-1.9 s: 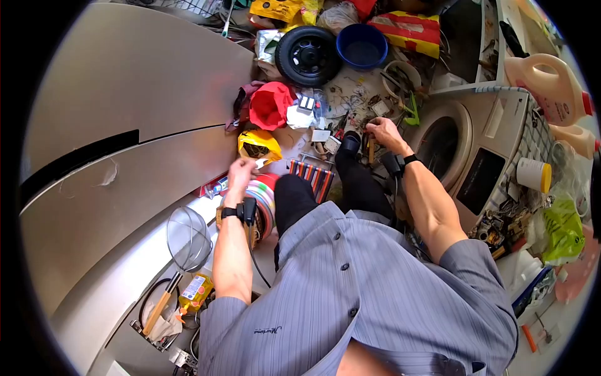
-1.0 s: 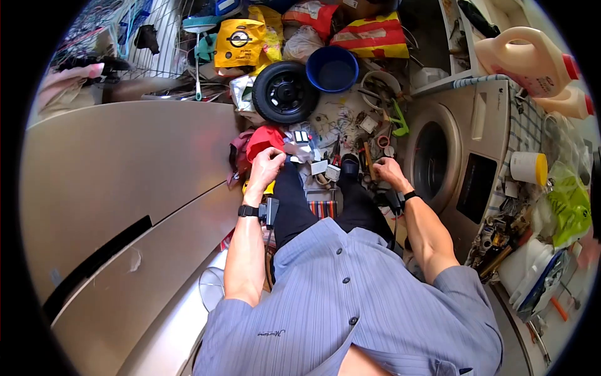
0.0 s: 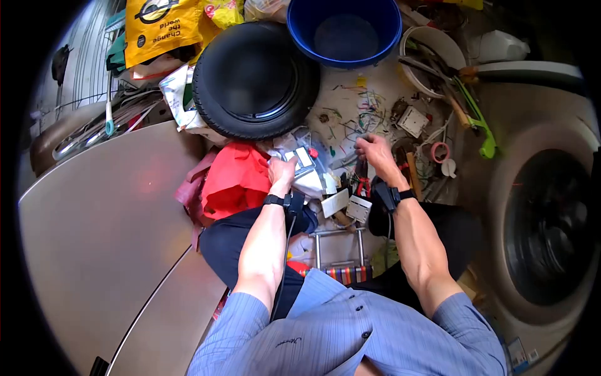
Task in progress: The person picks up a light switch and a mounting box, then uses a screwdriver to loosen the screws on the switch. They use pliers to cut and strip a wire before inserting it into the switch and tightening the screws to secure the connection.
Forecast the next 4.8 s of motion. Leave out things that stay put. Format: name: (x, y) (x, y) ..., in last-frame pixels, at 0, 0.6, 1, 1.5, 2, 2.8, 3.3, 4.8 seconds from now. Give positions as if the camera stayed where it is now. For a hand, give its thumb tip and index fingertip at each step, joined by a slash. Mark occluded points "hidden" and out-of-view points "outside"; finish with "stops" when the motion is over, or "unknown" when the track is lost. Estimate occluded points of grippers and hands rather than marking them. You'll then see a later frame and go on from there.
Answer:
double light switch wired to a white mounting box and plug: (299, 160) (322, 169) (361, 225) (361, 203) (346, 213) (349, 209) (308, 185) (299, 169)
left hand: (295, 156)/(280, 159) (316, 159)/(309, 147) (330, 240)/(348, 199) (350, 223)/(350, 170) (342, 236)/(338, 189) (347, 227)/(342, 191) (308, 193)/(297, 168) (266, 118)/(264, 121)
right hand: (357, 139)/(354, 142) (342, 179)/(340, 171) (397, 227)/(381, 212) (387, 215)/(374, 191) (361, 225)/(354, 196) (361, 219)/(354, 198) (390, 195)/(401, 180) (413, 192)/(417, 177)

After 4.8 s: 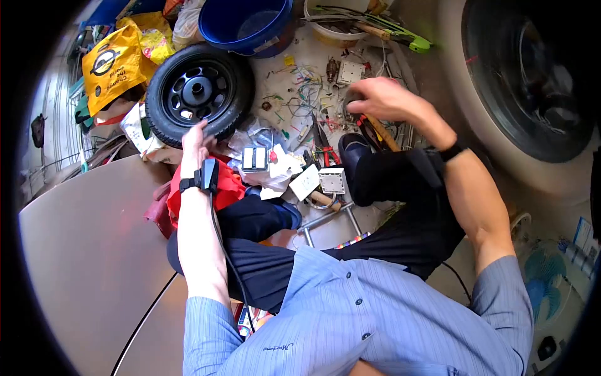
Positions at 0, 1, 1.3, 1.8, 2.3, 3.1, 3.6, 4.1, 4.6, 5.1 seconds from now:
double light switch wired to a white mounting box and plug: (254, 159) (254, 159) (254, 159) (254, 159) (254, 159) (254, 155) (247, 129) (202, 97) (219, 107) (225, 97)
black-handled screwdriver: hidden hidden hidden (410, 182) (410, 174) hidden (260, 55) (277, 70) (268, 92) (285, 76)
left hand: (205, 116)/(207, 122) (245, 93)/(237, 81) (263, 96)/(255, 86) (279, 113)/(272, 103) (239, 107)/(229, 100) (263, 156)/(235, 152) (253, 132)/(235, 128) (228, 117)/(156, 85) (239, 132)/(185, 96) (237, 136)/(183, 90)
right hand: (351, 105)/(353, 95) (284, 165)/(287, 153) (342, 0)/outside (417, 131)/(415, 129) (381, 162)/(382, 159) unknown

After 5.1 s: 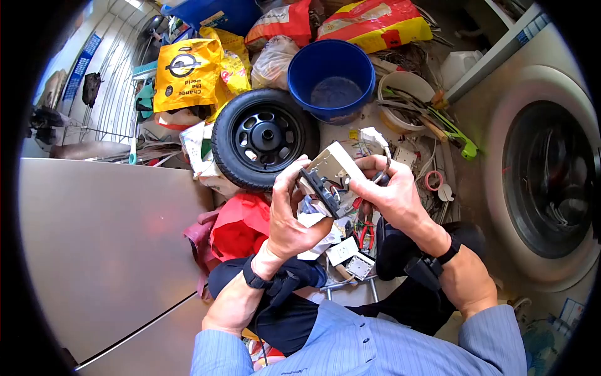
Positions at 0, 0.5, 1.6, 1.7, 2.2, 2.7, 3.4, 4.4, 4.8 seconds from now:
double light switch wired to a white mounting box and plug: (330, 178) (341, 179) (360, 177) (358, 179) (335, 208) (335, 194) (336, 220) (314, 196) (320, 207)
black-handled screwdriver: (381, 179) (389, 174) (394, 181) (392, 181) (390, 157) (380, 165) (350, 194) (361, 193) (355, 203)
left hand: (329, 212)/(301, 161) (339, 210)/(315, 156) (343, 229)/(361, 226) (341, 230)/(360, 227) (328, 194)/(329, 186) (325, 202)/(322, 174) (343, 225)/(344, 204) (330, 194)/(323, 181) (333, 206)/(332, 197)
right hand: (350, 181)/(350, 172) (363, 173)/(361, 166) (371, 173)/(381, 166) (369, 174)/(378, 165) (362, 154)/(370, 139) (357, 163)/(357, 162) (332, 198)/(331, 182) (370, 188)/(378, 170) (359, 197)/(366, 181)

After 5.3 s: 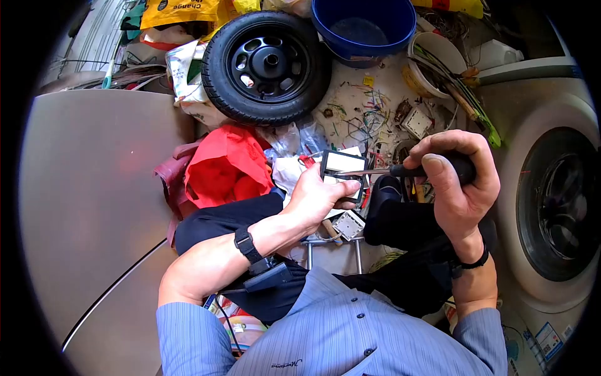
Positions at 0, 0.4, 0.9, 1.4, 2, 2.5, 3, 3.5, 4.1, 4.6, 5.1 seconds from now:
double light switch wired to a white mounting box and plug: (343, 174) (338, 162) (328, 151) (323, 147) (321, 148) (316, 143) (297, 115) (290, 109) (283, 87) (321, 104) (363, 142)
black-handled screwdriver: (402, 171) (395, 178) (386, 175) (374, 181) (377, 176) (378, 169) (369, 159) (360, 161) (364, 160) (416, 94) (394, 104)
left hand: (356, 181)/(353, 164) (350, 166)/(346, 153) (333, 152)/(331, 142) (329, 149)/(323, 141) (325, 152)/(322, 140) (321, 146)/(319, 136) (302, 117)/(292, 109) (294, 116)/(282, 109) (291, 94)/(284, 79) (320, 125)/(319, 99) (340, 174)/(357, 157)
right hand: (420, 157)/(432, 139) (399, 184)/(413, 164) (395, 181)/(414, 178) (384, 196)/(404, 200) (383, 182)/(396, 174) (387, 176)/(407, 169) (384, 172)/(383, 149) (380, 181)/(374, 162) (384, 183)/(385, 158) (420, 138)/(419, 105) (392, 144)/(398, 111)

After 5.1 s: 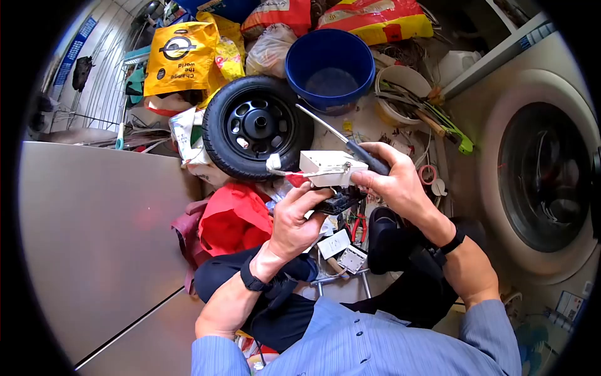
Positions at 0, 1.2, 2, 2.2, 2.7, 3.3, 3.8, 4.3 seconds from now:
black-handled screwdriver: (350, 145) (341, 160) (346, 148) (352, 140) (358, 138) hidden hidden hidden
left hand: (322, 207)/(330, 191) (328, 185)/(314, 164) (300, 172)/(337, 167) (296, 170)/(333, 165) (321, 209)/(320, 150) (355, 204)/(314, 153) (334, 212)/(303, 155) (340, 209)/(308, 157)
right hand: (352, 176)/(357, 149) (342, 189)/(350, 163) (356, 157)/(350, 147) (355, 161)/(347, 150) (344, 185)/(347, 145) (361, 170)/(341, 150) (357, 140)/(315, 155) (358, 141)/(320, 154)

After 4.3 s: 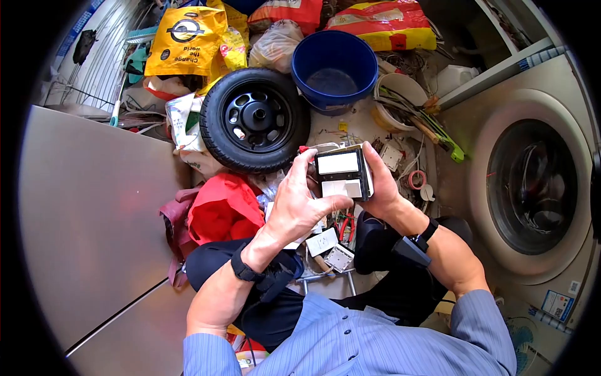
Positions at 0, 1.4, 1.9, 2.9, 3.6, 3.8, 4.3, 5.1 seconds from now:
double light switch wired to a white mounting box and plug: (342, 174) (321, 162) (333, 162) (333, 176) (339, 168) (337, 167) (335, 168) (331, 165)
black-handled screwdriver: hidden (359, 135) (353, 148) (364, 157) (373, 155) (371, 159) (369, 147) (365, 143)
left hand: (345, 201)/(316, 148) (303, 154)/(329, 140) (333, 165)/(321, 135) (313, 181)/(327, 149) (340, 188)/(324, 147) (342, 187)/(323, 150) (334, 186)/(320, 155) (327, 178)/(314, 154)
right hand: (366, 137)/(327, 147) (338, 184)/(348, 139) (329, 191)/(348, 139) (361, 167)/(342, 151) (360, 162)/(362, 143) (355, 165)/(357, 150) (357, 158)/(365, 144) (353, 163)/(361, 148)

